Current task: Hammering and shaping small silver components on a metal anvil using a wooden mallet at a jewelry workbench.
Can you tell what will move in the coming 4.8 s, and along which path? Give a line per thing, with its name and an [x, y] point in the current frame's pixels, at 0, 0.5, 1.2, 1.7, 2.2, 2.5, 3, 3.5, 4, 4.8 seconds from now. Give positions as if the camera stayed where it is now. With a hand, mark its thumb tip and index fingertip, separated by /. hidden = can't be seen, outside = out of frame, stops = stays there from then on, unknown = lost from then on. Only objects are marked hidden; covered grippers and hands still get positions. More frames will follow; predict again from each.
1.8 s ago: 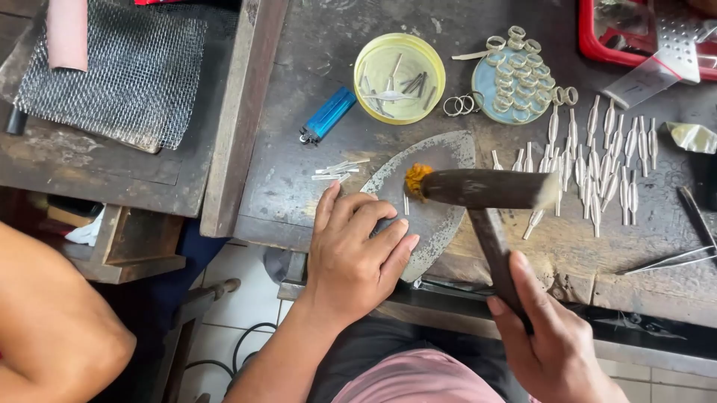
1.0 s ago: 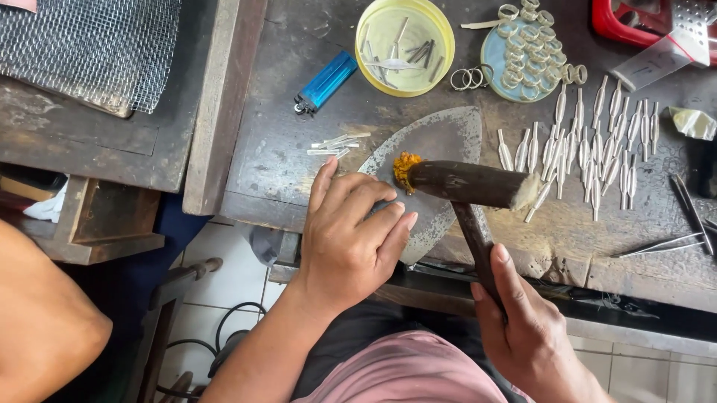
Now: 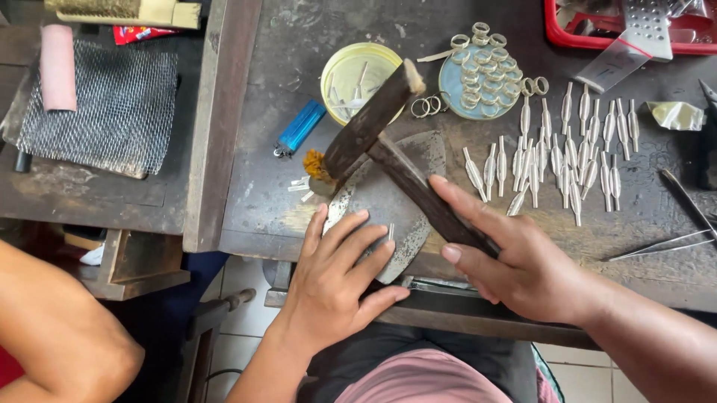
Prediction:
hammer with orange wrap: [383, 150] [402, 152] [415, 141] [421, 145] [430, 209] [447, 207] [426, 204] [387, 213] [462, 138] [440, 182]
thin short silver rod: [391, 232] [434, 278] [429, 277] [383, 205] hidden hidden hidden hidden [415, 269] hidden
left hand: [409, 291]/[388, 248] [435, 291]/[433, 286] [416, 287]/[417, 299] [365, 219]/[366, 229] [367, 211]/[355, 227] [364, 208]/[355, 227] [368, 211]/[359, 222] [401, 276]/[396, 295] [406, 276]/[407, 279] [360, 214]/[360, 226]
right hand: [452, 251]/[435, 180] [443, 281]/[447, 190] [443, 269]/[459, 179] [461, 254]/[473, 189] [488, 285]/[480, 237] [503, 289]/[501, 240] [489, 289]/[480, 236] [416, 289]/[436, 250] [436, 270]/[499, 206] [488, 279]/[492, 230]

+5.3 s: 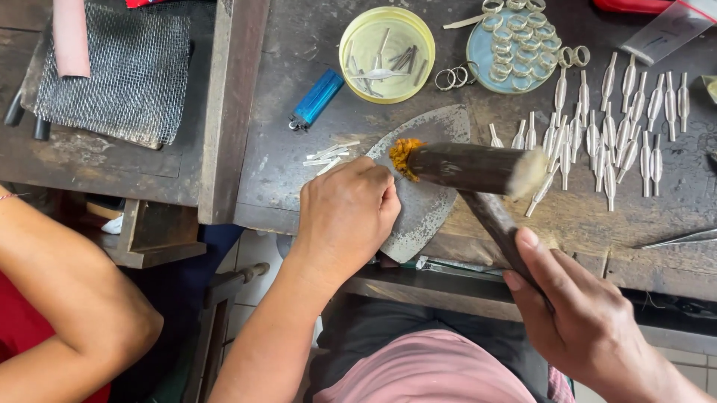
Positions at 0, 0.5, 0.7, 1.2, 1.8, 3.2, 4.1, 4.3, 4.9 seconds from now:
hammer with orange wrap: [475, 193] [452, 189] [459, 185] [483, 183] [475, 188] [446, 211] [519, 198] [522, 199] [489, 196]
left hand: [384, 184]/[373, 204] [388, 187]/[376, 202] [388, 185]/[375, 201] [383, 202]/[372, 201] [407, 217]/[393, 201] [375, 205]/[374, 202] [408, 262]/[414, 257] [414, 264]/[406, 267] [414, 221]/[407, 207]
right hand: [518, 283]/[530, 237] [501, 281]/[504, 228] [506, 279]/[512, 229] [520, 282]/[532, 238] [510, 287]/[523, 241] [487, 296]/[489, 247] [533, 307]/[567, 261] [535, 309]/[570, 265] [519, 300]/[537, 252]

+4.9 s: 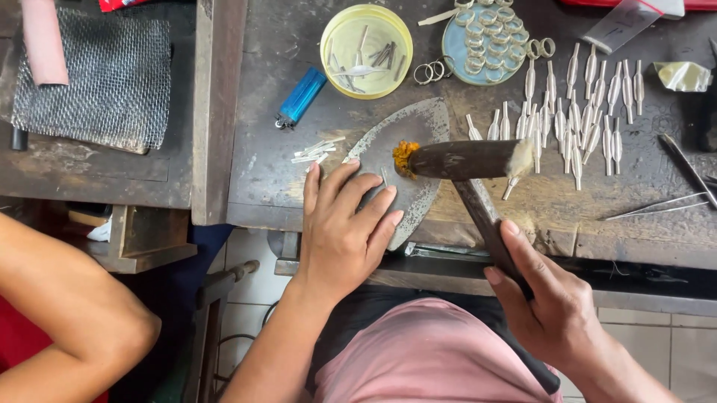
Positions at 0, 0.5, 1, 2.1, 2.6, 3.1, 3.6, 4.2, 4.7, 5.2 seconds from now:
hammer with orange wrap: [466, 182] [424, 183] [433, 205] [495, 132] [489, 149] [481, 179] [484, 187] [503, 135] [495, 117] [489, 178]
thin short silver rod: [383, 177] [379, 176] hidden hidden [332, 116] hidden hidden hidden hidden hidden
left hand: [398, 209]/[391, 196] [380, 199]/[372, 193] [365, 196]/[362, 192] [393, 235]/[386, 236] [318, 107]/[319, 104] [378, 43]/[382, 44] [373, 21]/[391, 9] [377, 37]/[387, 29] [394, 203]/[392, 193] [398, 214]/[385, 197]
right hand: [496, 276]/[511, 231] [467, 257]/[465, 212] [475, 270]/[474, 229] [499, 228]/[525, 164] [494, 233]/[522, 168] [492, 235]/[513, 182] [492, 231]/[511, 174] [514, 227]/[543, 163] [508, 228]/[526, 173] [504, 276]/[535, 215]

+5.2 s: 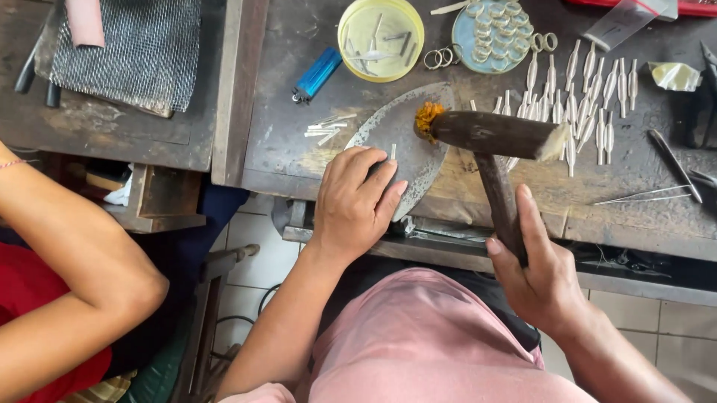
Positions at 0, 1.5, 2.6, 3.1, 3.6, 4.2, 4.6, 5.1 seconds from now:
hammer with orange wrap: [488, 159] [439, 176] [455, 66] [445, 68] [471, 128] [453, 160] [450, 155] [438, 117]
thin short silver rod: [393, 152] hidden [428, 201] hidden hidden hidden hidden hidden
left hand: [403, 182]/[392, 166] [382, 171]/[380, 170] [422, 203]/[419, 201] [398, 184]/[401, 183] [382, 156]/[375, 166] [377, 148]/[372, 165] [378, 147]/[373, 166] [408, 192]/[412, 196]
right hand: [496, 251]/[528, 193] [475, 255]/[481, 211] [440, 199]/[482, 114] [445, 188]/[478, 117] [496, 227]/[515, 175] [491, 237]/[498, 194] [490, 234]/[498, 191] [438, 220]/[482, 165]

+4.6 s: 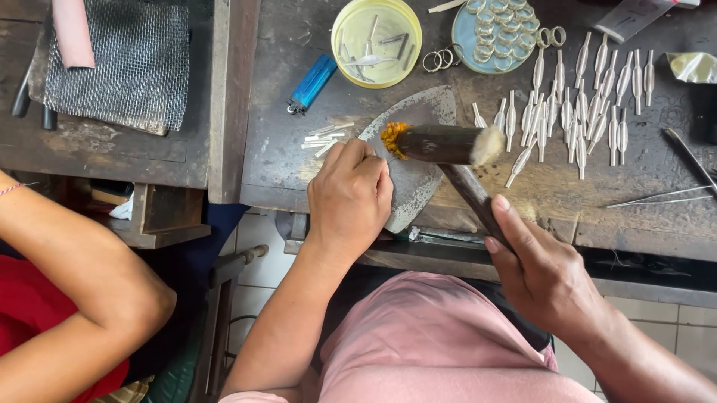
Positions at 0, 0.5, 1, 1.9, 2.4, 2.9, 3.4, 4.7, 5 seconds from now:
hammer with orange wrap: [451, 168] [437, 133] [438, 125] [447, 169] [451, 170] [451, 161] [477, 155] [426, 174] [423, 183]
thin short silver rod: hidden hidden [420, 213] hidden hidden [393, 162] hidden hidden hidden
left hand: [376, 162]/[371, 182] [408, 211]/[412, 215] [409, 214]/[412, 203] [386, 164]/[379, 176] [383, 161]/[377, 175] [382, 167]/[380, 173] [371, 165]/[364, 166] [380, 196]/[378, 187] [379, 190]/[372, 192]
right hand: [495, 249]/[503, 206] [440, 238]/[484, 184] [439, 220]/[477, 167] [496, 250]/[499, 205] [496, 250]/[503, 204] [495, 249]/[500, 202] [503, 250]/[525, 207] [472, 254]/[476, 210] [471, 257]/[472, 213]

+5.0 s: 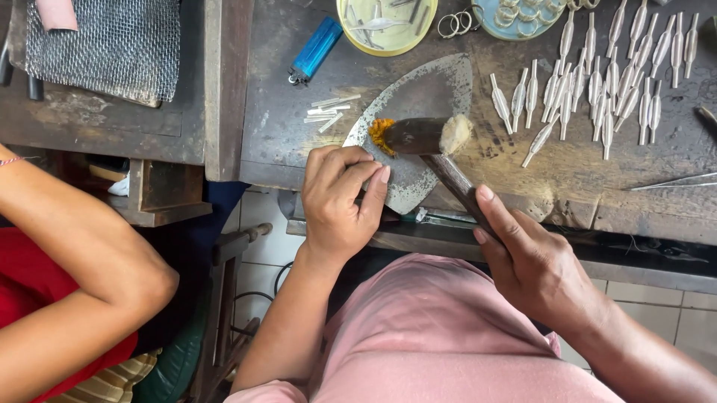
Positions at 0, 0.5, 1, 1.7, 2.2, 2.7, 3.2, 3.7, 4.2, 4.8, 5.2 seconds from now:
hammer with orange wrap: [435, 159] [515, 114] [511, 69] [492, 132] [481, 135] [490, 122] [509, 106] [477, 156] [451, 149] [446, 141] [442, 152]
flat leaf-shaped silver strip: [380, 23] [380, 23] [380, 23] [394, 14] [397, 8] [401, 68] [406, 133] [402, 139] [400, 144] [402, 142] [394, 149]
left hand: [387, 166]/[380, 168] [423, 192]/[403, 158] [410, 191]/[405, 191] [384, 6]/outside [382, 9]/outside [359, 98]/[384, 69] [391, 149]/[393, 145] [400, 157]/[395, 151] [404, 159]/[398, 154] [392, 163]/[390, 153] [393, 164]/[389, 156]
right hand: [483, 239]/[488, 192] [519, 227]/[553, 167] [514, 192]/[550, 123] [506, 202]/[548, 130] [502, 203]/[536, 141] [507, 207]/[543, 151] [521, 221]/[554, 166] [511, 239]/[528, 196] [491, 234]/[500, 187] [490, 230]/[500, 182] [489, 232]/[495, 188]

